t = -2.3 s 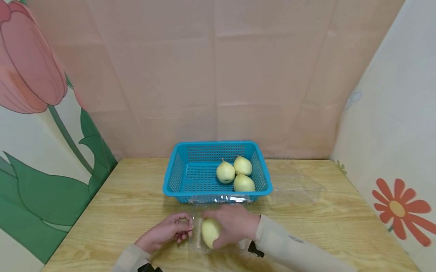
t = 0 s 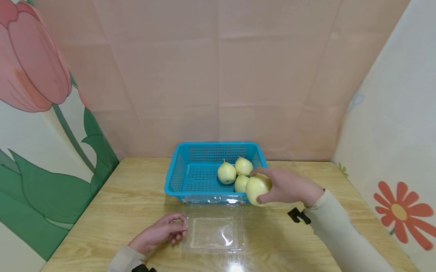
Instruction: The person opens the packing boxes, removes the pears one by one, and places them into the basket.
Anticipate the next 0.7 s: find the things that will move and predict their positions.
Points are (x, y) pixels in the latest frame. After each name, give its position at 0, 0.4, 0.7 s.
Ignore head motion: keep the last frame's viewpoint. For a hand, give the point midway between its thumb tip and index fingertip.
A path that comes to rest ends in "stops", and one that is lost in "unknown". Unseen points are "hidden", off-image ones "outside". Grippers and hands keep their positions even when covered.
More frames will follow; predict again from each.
pale yellow pear: (259, 190) (246, 177) (233, 173)
right hand: (262, 189) (249, 176) (238, 173)

